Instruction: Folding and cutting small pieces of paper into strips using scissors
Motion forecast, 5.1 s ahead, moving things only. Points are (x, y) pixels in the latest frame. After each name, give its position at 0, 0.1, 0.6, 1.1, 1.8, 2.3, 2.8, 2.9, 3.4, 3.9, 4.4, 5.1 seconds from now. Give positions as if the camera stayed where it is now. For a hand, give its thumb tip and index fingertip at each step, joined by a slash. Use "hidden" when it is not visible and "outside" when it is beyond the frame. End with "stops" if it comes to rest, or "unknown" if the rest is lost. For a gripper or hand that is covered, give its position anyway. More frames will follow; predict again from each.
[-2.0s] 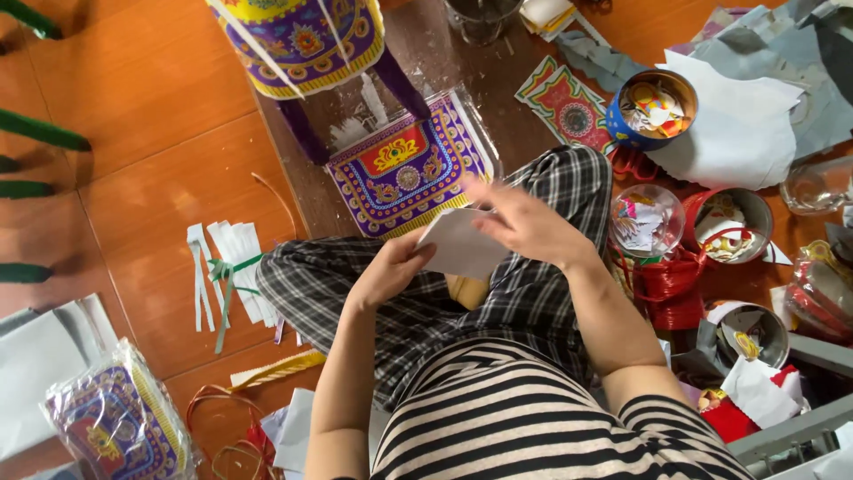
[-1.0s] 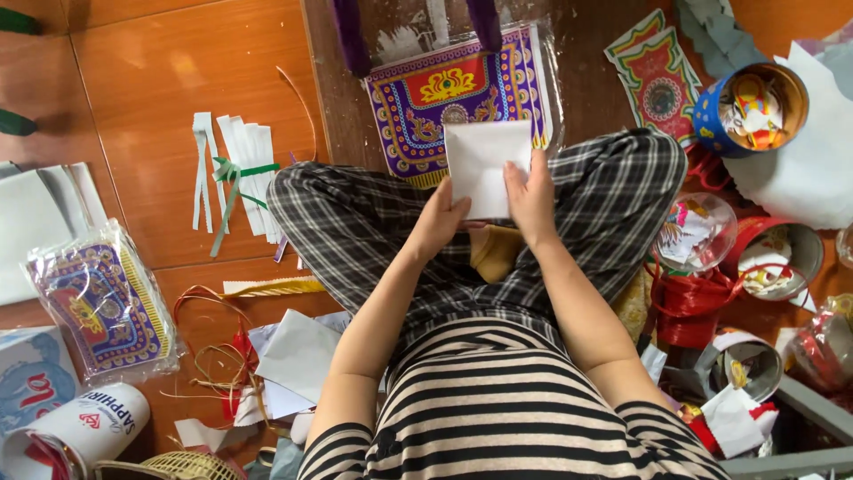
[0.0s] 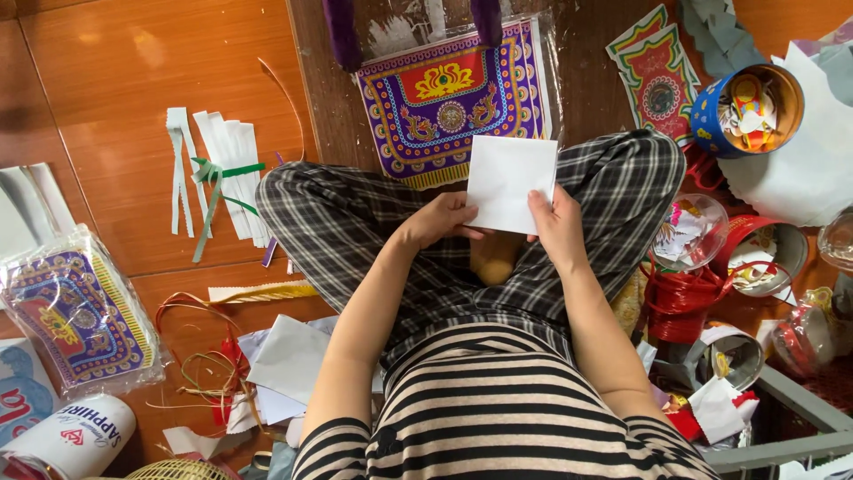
folded white paper: (510, 184) (511, 183) (476, 129) (466, 126) (462, 133) (459, 124) (458, 122) (458, 121) (456, 119) (457, 117) (461, 118) (460, 125)
left hand: (477, 208)/(484, 208) (475, 208)/(482, 204) (456, 166)/(450, 168) (445, 159)/(444, 160) (443, 161)/(443, 152) (437, 159)/(442, 156) (435, 143)/(429, 145) (434, 143)/(428, 143) (432, 141)/(421, 128) (433, 137)/(423, 123) (437, 132)/(430, 120) (432, 125)/(420, 108)
right hand: (529, 189)/(526, 203) (530, 188)/(526, 202) (515, 160)/(514, 159) (516, 144)/(509, 136) (472, 158)/(463, 155) (476, 152)/(473, 151) (483, 139)/(489, 138) (484, 136)/(489, 136) (480, 130)/(491, 131) (480, 127)/(492, 128) (486, 126)/(495, 130) (490, 119)/(503, 88)

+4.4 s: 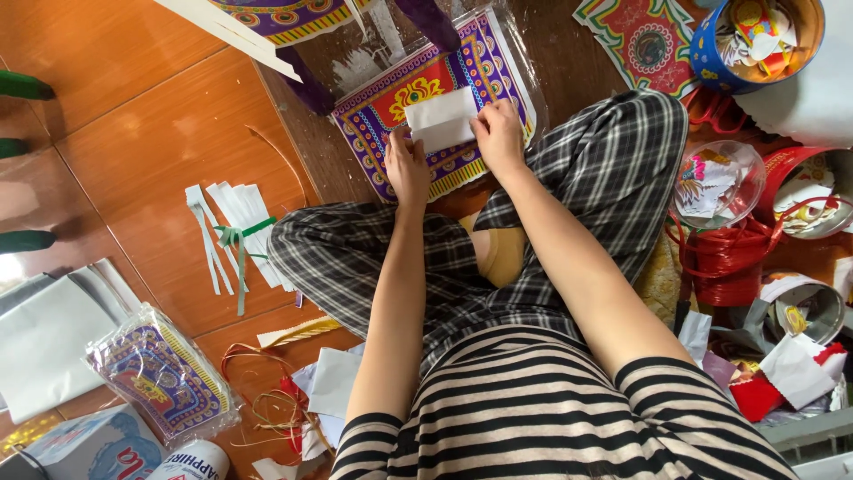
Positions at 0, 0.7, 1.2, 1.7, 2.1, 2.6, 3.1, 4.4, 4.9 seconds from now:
folded white paper: (441, 120) (442, 127) (438, 122) (435, 125) (441, 143) (448, 138) (449, 140) (442, 131) (426, 136)
left hand: (420, 140)/(410, 131) (415, 135)/(399, 121) (466, 170)/(450, 137) (464, 170)/(446, 140) (431, 155)/(387, 130) (440, 179)/(445, 173) (430, 164)/(426, 169) (420, 165)/(412, 154) (434, 185)/(422, 189)
right hand: (469, 121)/(479, 122) (470, 114)/(473, 80) (468, 111)/(471, 77) (465, 114)/(466, 86) (461, 131)/(458, 118) (486, 158)/(478, 157) (478, 146)/(489, 145) (469, 153)/(472, 160) (435, 158)/(444, 157)

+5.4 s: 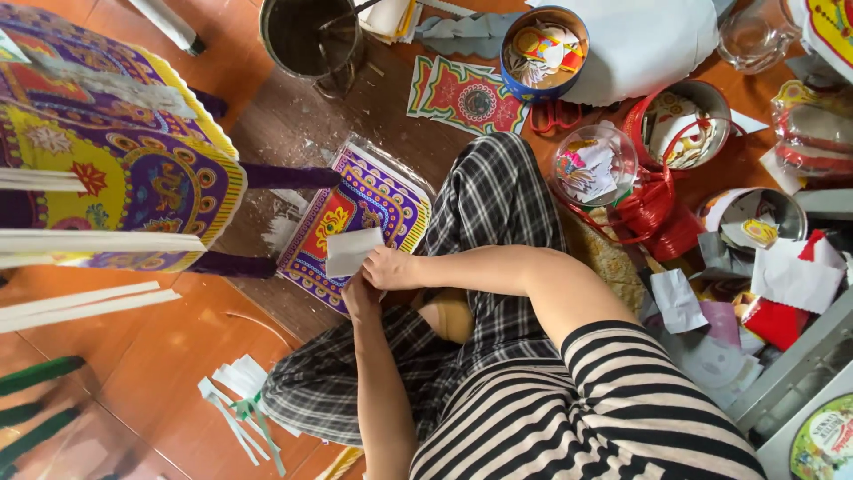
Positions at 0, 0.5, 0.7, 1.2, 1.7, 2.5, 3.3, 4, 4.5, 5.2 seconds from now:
folded white paper: (353, 251) (387, 286) (387, 285) (321, 271) (354, 270) (299, 273) (330, 261) (368, 252) (368, 254) (379, 267)
red-handled scissors: (554, 116) (554, 116) (554, 116) (554, 116) (529, 127) (385, 323) (365, 311) (386, 286) (385, 276) (383, 266)
left hand: (364, 267)/(369, 268) (376, 277)/(375, 275) (379, 277)/(379, 277) (311, 291)/(315, 287) (349, 282)/(338, 282) (309, 293)/(308, 292) (337, 281)/(329, 276) (376, 271)/(368, 264) (379, 266)/(375, 262) (349, 277)/(357, 276)
right hand: (364, 269)/(368, 269) (367, 263)/(368, 266) (376, 265)/(383, 265) (528, 127)/(534, 128) (532, 141)/(541, 108) (397, 320)/(404, 323) (364, 326)/(381, 294) (385, 283)/(407, 295) (386, 279)/(402, 288) (390, 289)/(388, 262)

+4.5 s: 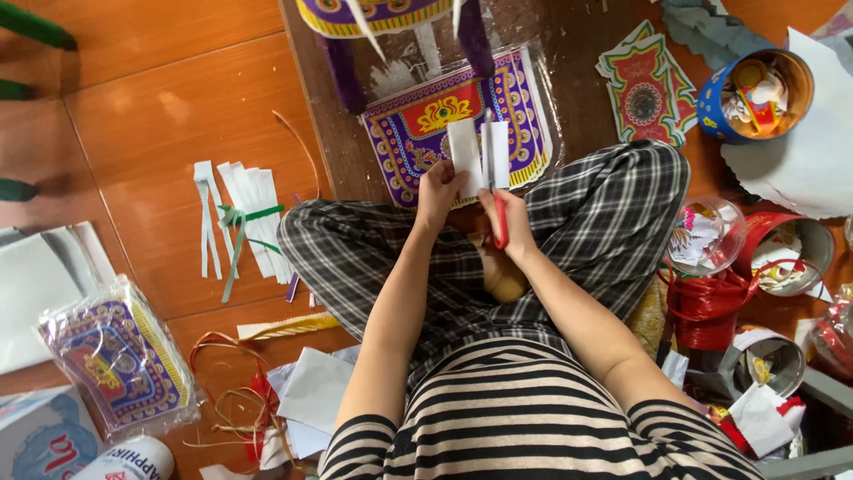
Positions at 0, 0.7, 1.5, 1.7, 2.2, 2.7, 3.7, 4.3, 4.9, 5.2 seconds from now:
folded white paper: (464, 156) (459, 175) (395, 138) (409, 139) (418, 140) (419, 139) (434, 155) (430, 150) (430, 134) (443, 129)
red-handled scissors: (494, 191) (485, 181) (432, 211) (426, 195) (409, 196) (425, 201) (445, 209) (432, 204) stops
left hand: (467, 175)/(462, 168) (427, 162)/(431, 167) (415, 150)/(412, 157) (428, 151)/(425, 157) (435, 154)/(433, 160) (437, 154)/(435, 157) (453, 147)/(451, 155) (458, 152)/(454, 159) (457, 155)/(444, 151) (454, 153)/(440, 146)
right hand: (477, 192)/(480, 210) (472, 203)/(487, 179) (440, 220)/(446, 201) (441, 211)/(449, 196) (454, 215)/(450, 209) (460, 219)/(461, 213) (460, 209)/(455, 201) (457, 209)/(454, 201) (456, 214)/(450, 206) (462, 215)/(454, 208)

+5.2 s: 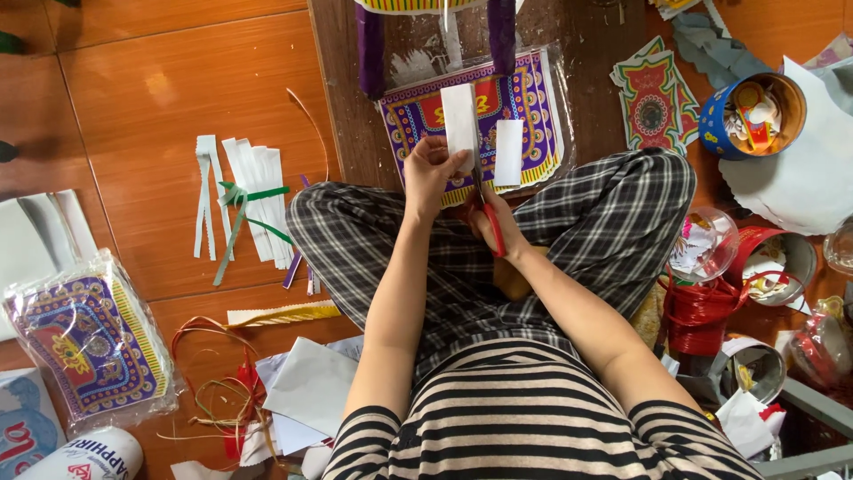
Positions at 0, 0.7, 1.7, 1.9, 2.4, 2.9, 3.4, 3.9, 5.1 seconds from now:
folded white paper: (458, 127) (464, 135) (456, 147) (456, 151) (454, 154) (453, 168) (458, 171) (466, 172) (444, 164)
left hand: (469, 151)/(453, 143) (468, 163)/(459, 154) (451, 137)/(450, 142) (454, 145)/(451, 154) (450, 139)/(451, 148) (460, 150)/(458, 157) (466, 161)/(460, 157) (465, 148)/(460, 151) (445, 156)/(443, 152)
right hand: (472, 214)/(465, 206) (473, 211)/(475, 210) (464, 211)/(467, 209) (460, 205)/(461, 204) (461, 212)/(459, 210) (461, 208)/(461, 209) (463, 211)/(465, 202) (464, 179)/(462, 182) (476, 197)/(470, 177)

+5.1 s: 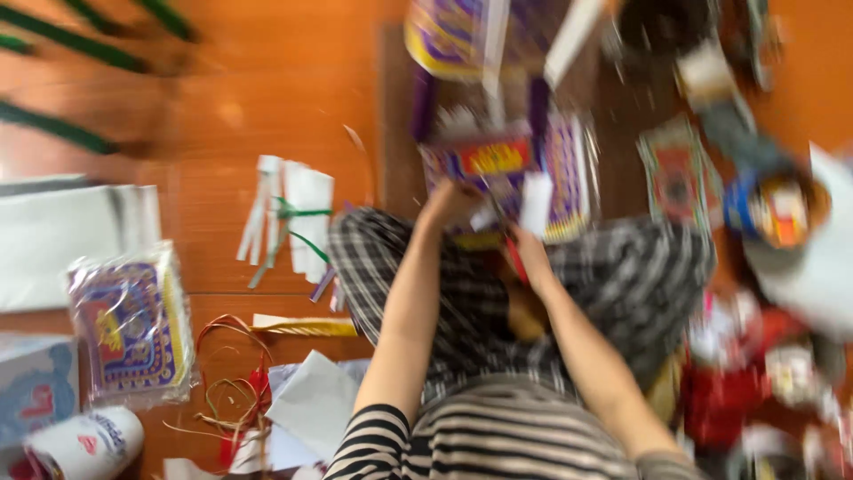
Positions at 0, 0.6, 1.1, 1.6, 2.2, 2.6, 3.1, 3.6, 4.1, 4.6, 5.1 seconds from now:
folded white paper: (481, 213) (482, 220) (491, 224) (487, 213) (462, 210) (465, 210) (463, 206) (468, 210) (473, 205) stops
red-handled scissors: (509, 240) (518, 197) (545, 194) (527, 204) (489, 242) (487, 239) stops
left hand: (483, 206)/(481, 202) (497, 202)/(496, 197) (479, 224)/(480, 220) (498, 223)/(491, 219) (471, 206)/(465, 208) (480, 207)/(471, 208) (470, 200)/(467, 204) (479, 205)/(475, 209) stops
right hand: (506, 248)/(503, 229) (498, 201)/(502, 192) (523, 205)/(529, 191) (498, 209)/(512, 193) (472, 246)/(476, 238) (468, 241)/(477, 242) (473, 244)/(475, 243) (472, 238)/(481, 242) (476, 233)/(480, 233) (473, 239)/(479, 239) (473, 235)/(483, 241)

